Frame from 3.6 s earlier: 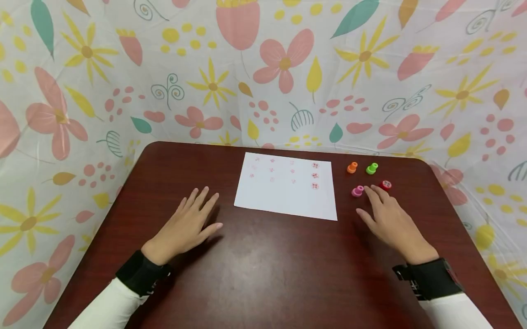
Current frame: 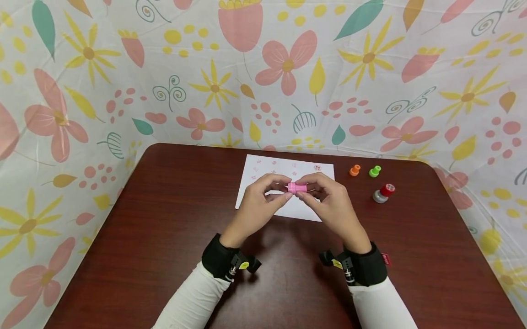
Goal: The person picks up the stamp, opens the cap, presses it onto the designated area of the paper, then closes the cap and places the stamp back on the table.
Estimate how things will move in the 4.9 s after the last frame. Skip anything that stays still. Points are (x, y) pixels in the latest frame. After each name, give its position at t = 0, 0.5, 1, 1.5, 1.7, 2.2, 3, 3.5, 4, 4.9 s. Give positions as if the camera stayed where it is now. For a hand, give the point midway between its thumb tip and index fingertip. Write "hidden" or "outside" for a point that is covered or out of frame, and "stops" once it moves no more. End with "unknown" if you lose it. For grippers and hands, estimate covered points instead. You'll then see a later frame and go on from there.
pink stamp: (298, 188) (294, 189) (298, 187) (285, 186) (277, 184) (263, 184) (252, 188) stops
pink stamp cap: (290, 187) (286, 188) (269, 179) (242, 167) (238, 165) (231, 163) stops
left hand: (300, 189) (297, 188) (279, 179) (251, 166) (248, 166) (240, 163) stops
right hand: (304, 190) (301, 192) (304, 190) (289, 188) (282, 187) (266, 185) (256, 189) stops

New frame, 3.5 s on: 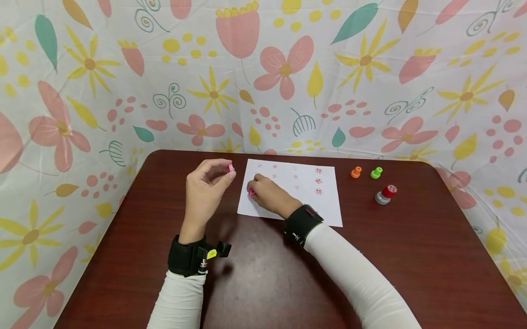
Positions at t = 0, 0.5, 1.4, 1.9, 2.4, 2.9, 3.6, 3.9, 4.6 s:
pink stamp: (251, 192) (249, 193) (249, 194) (250, 194) (255, 188) (268, 181) (280, 187) stops
pink stamp cap: (231, 168) (230, 168) (232, 168) (232, 168) (227, 167) (241, 172) (266, 186) (271, 187) (272, 188)
left hand: (241, 168) (241, 167) (242, 169) (242, 169) (238, 168) (251, 173) (277, 186) (281, 189) (284, 190)
right hand: (258, 194) (258, 194) (260, 194) (260, 196) (259, 189) (271, 184) (286, 189) stops

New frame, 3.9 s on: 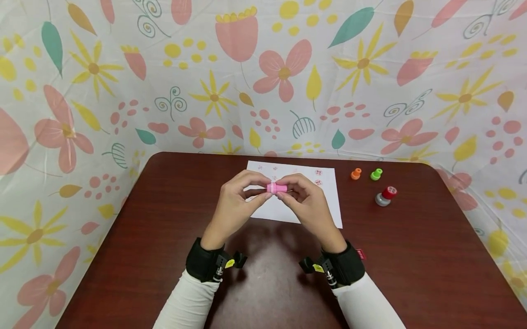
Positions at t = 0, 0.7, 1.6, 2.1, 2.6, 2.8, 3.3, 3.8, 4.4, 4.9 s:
pink stamp: (279, 188) (279, 189) (274, 190) (265, 190) (241, 182) (232, 179) (208, 177) (197, 179) stops
left hand: (280, 190) (282, 191) (282, 192) (277, 190) (252, 182) (243, 179) (219, 178) (207, 181) (206, 180) (207, 177)
right hand: (285, 189) (284, 190) (285, 190) (285, 191) (303, 190) (312, 188) (333, 183) (345, 181) (357, 171) (369, 168)

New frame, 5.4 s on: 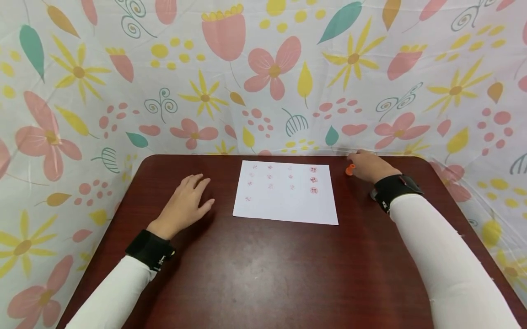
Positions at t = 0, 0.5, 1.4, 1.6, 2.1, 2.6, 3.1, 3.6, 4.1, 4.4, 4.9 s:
orange stamp: (350, 169) (346, 169) (344, 168) (344, 168) (335, 167) (320, 173) (305, 181) (291, 188) (284, 192) stops
orange stamp cap: hidden hidden hidden hidden (333, 167) (316, 174) (299, 181) (286, 187) (279, 190) stops
left hand: (218, 190) (232, 204) (238, 205) (239, 202) (242, 195) (248, 186) (261, 183) (284, 184) (291, 191) stops
right hand: (359, 165) (355, 169) (355, 170) (352, 169) (343, 167) (328, 175) (314, 182) (302, 188) (295, 194) stops

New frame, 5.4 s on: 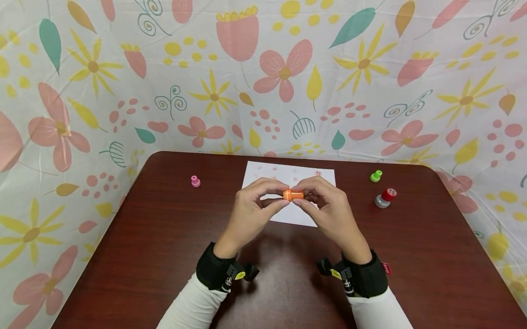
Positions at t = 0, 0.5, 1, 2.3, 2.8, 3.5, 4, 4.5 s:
orange stamp: (294, 196) (294, 193) (294, 193) (311, 187) (315, 185) (311, 181) (287, 183) (278, 187)
orange stamp cap: (285, 195) (285, 193) (285, 193) (271, 187) (256, 182) (240, 182) stops
left hand: (297, 197) (297, 195) (297, 194) (283, 187) (267, 182) (252, 183) stops
right hand: (302, 198) (301, 196) (301, 195) (318, 188) (321, 186) (316, 184) (293, 185) (283, 189)

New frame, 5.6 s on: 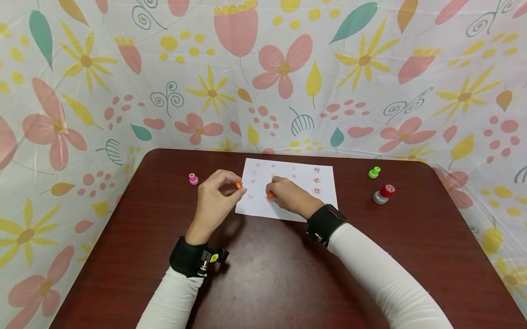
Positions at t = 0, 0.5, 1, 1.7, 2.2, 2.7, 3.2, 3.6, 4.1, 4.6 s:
orange stamp: (270, 195) (269, 196) (269, 197) (269, 198) (269, 194) (277, 187) (285, 188) (282, 189) (287, 190) (286, 192)
orange stamp cap: (239, 185) (240, 185) (241, 186) (239, 185) (238, 183) (242, 183) (253, 187) (267, 191) (277, 191) (277, 192)
left hand: (251, 186) (253, 186) (254, 187) (252, 186) (250, 184) (255, 184) (266, 189) (280, 193) (289, 193) (290, 192)
right hand: (277, 198) (279, 198) (279, 198) (279, 198) (277, 195) (282, 191) (289, 192) stops

